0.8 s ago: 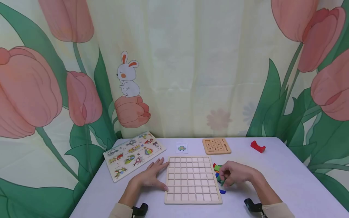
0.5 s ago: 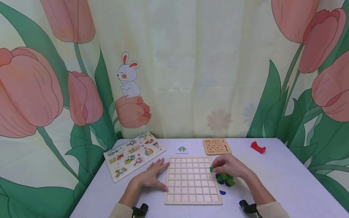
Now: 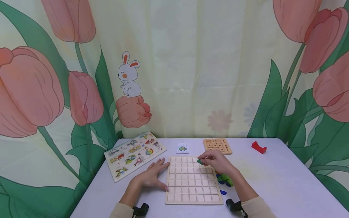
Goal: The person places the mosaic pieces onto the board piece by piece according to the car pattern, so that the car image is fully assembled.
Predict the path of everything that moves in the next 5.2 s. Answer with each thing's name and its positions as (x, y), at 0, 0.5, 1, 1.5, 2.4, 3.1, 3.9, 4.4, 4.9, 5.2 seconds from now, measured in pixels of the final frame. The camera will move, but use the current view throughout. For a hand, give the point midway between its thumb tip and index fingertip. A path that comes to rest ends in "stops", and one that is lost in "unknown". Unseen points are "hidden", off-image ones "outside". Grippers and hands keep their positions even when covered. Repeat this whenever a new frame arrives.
dark green quarter-circle mosaic piece: (200, 162) (190, 160) (186, 161) (184, 165) (185, 171) stops
right hand: (202, 161) (193, 161) (189, 161) (186, 165) (185, 171) (186, 173) (186, 167) (203, 157) (213, 158) (216, 164)

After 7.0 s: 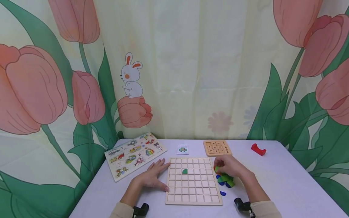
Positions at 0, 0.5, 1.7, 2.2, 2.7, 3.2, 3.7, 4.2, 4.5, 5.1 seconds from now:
light green square mosaic piece: (217, 169) (211, 162) (192, 164) (190, 169) stops
right hand: (217, 170) (212, 161) (192, 163) (191, 168) (191, 170) (191, 172) (190, 173) (191, 167) (198, 162) (214, 159)

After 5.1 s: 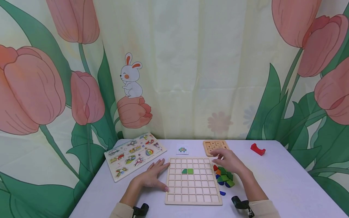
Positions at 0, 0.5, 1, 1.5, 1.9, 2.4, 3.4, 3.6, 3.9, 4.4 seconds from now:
dark green quarter-circle mosaic piece: (223, 172) (223, 172) (223, 172) (223, 172) (223, 172) (223, 171) (206, 164) (203, 164) (200, 164) (196, 167)
right hand: (213, 159) (219, 164) (223, 172) (223, 173) (223, 174) (223, 172) (206, 162) (203, 162) (200, 163) (196, 166)

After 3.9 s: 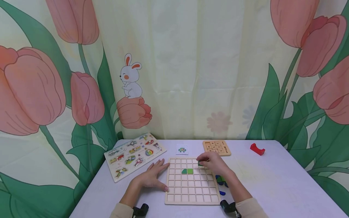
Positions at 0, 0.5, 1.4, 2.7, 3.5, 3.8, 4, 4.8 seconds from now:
dark green quarter-circle mosaic piece: (200, 164) (196, 167) (196, 171) stops
right hand: (200, 163) (196, 166) (195, 171) (196, 171) (208, 161) (217, 163) (222, 165) (231, 176)

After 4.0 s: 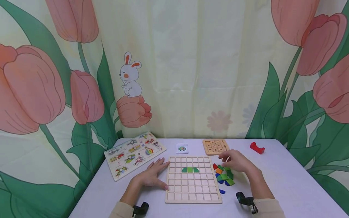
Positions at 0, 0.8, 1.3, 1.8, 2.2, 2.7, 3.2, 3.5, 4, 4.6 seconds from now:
dark green quarter-circle mosaic piece: (230, 174) (229, 174) (230, 174) (229, 175) (228, 175) (224, 167) (213, 160) (207, 161) (199, 164) (186, 164)
right hand: (222, 164) (231, 175) (231, 176) (230, 177) (230, 176) (225, 169) (214, 161) (207, 161) (200, 164) (189, 165)

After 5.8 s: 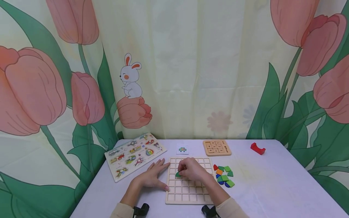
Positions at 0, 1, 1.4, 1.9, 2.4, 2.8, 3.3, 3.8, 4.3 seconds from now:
right hand: (180, 175) (179, 177) (179, 178) (180, 179) (181, 174) (191, 168) (206, 165) (213, 165) (219, 174)

